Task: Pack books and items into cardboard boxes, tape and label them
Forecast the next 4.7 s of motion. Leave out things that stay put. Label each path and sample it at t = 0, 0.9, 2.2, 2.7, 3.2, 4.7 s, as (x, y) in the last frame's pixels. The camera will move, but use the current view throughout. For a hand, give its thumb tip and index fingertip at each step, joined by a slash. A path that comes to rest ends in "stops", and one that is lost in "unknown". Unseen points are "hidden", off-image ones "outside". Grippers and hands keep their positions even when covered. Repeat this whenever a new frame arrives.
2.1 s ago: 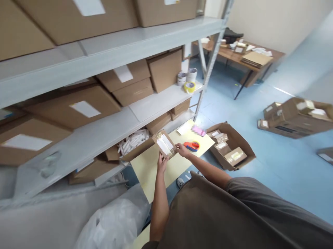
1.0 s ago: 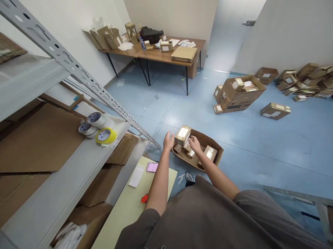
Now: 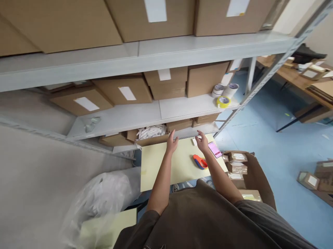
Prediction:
orange and blue tape dispenser: (200, 162) (199, 160) (194, 163) (183, 161) (182, 161) (182, 157)
left hand: (178, 136)/(175, 130) (186, 161)/(185, 156) (184, 160)/(185, 160) (174, 160)/(175, 158) (173, 158)/(174, 158) (173, 149)/(175, 152)
right hand: (196, 136)/(196, 131) (200, 163)/(200, 159) (195, 169)/(199, 164) (185, 167)/(188, 161) (185, 167)/(188, 162) (183, 162)/(185, 155)

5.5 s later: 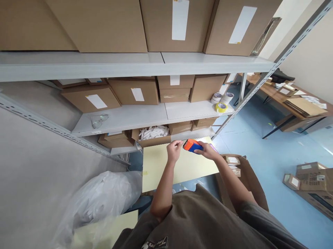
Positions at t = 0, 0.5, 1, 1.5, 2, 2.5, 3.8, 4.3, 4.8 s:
orange and blue tape dispenser: (192, 146) (191, 142) (198, 123) (190, 110) (193, 110) stops
left hand: (182, 141)/(183, 142) (180, 137)/(181, 137) (184, 125)/(173, 120) (183, 128)/(177, 124) (186, 132)/(184, 127) (179, 164)/(175, 157) outside outside outside
right hand: (194, 150)/(195, 147) (193, 146)/(193, 143) (199, 128)/(199, 123) (192, 113)/(190, 110) (196, 120)/(192, 115) (190, 147)/(185, 145) outside outside outside

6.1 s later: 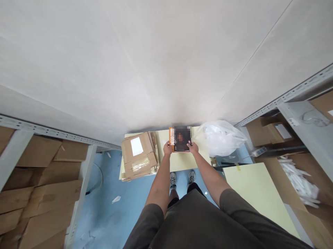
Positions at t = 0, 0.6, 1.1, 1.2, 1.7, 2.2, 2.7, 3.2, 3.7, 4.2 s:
small black book with pale dotted cover: hidden (185, 142) (201, 138) (203, 137) (187, 139) (231, 164) outside outside outside outside
black magazine with orange title band: (180, 139) (172, 142) (181, 139) (181, 138) (179, 133) stops
left hand: (172, 146)/(170, 141) (165, 148)/(163, 145) (175, 144)/(173, 141) (176, 142)/(174, 139) (182, 145)/(183, 136) (222, 172)/(219, 150) (322, 241)/(318, 218) (332, 239)/outside outside outside
right hand: (187, 144)/(188, 144) (186, 145)/(188, 144) (202, 143)/(203, 143) (204, 144)/(206, 144) (194, 148)/(196, 141) (243, 185)/(245, 168) outside outside outside outside

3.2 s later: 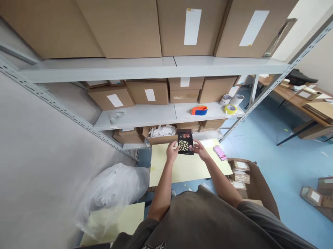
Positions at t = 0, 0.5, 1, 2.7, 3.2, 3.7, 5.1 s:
small black book with pale dotted cover: (185, 142) (181, 142) (187, 139) (172, 153) (165, 154) (158, 153) (160, 152)
left hand: (183, 147)/(179, 141) (176, 146)/(176, 138) (181, 144)/(177, 137) (170, 158)/(168, 154) (160, 157)/(160, 156) (156, 156)/(155, 152) (191, 135)/(191, 129)
right hand: (192, 149)/(192, 141) (188, 148)/(189, 140) (195, 149)/(194, 140) (175, 156)/(177, 154) (170, 152)/(170, 154) unknown

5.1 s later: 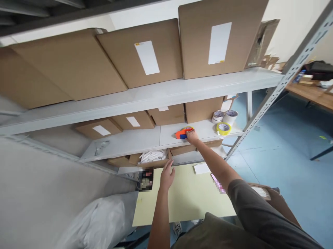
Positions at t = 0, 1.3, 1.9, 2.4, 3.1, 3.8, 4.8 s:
orange and blue tape dispenser: (183, 133) (207, 193) (210, 196) stops
translucent white foam wrapping sheet: hidden hidden hidden hidden hidden (98, 237) outside
left hand: (173, 168)/(174, 159) (179, 200)/(182, 193) (151, 194)/(151, 185) outside outside (96, 243)/(97, 241) outside
right hand: (183, 138)/(183, 134) (211, 201)/(210, 194) (167, 183)/(169, 173) (130, 225)/(127, 211) outside (100, 236)/(100, 231) (68, 241)/(67, 239)

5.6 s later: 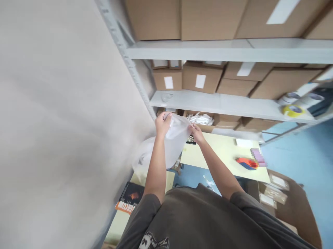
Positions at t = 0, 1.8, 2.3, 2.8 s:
translucent white foam wrapping sheet: (176, 137) (218, 150) (217, 156) (218, 157)
left hand: (171, 113)/(171, 114) (188, 137)/(187, 140) unknown
right hand: (187, 126)/(188, 128) (258, 155)/(259, 157) (257, 156)/(256, 156) (257, 156)/(260, 156)

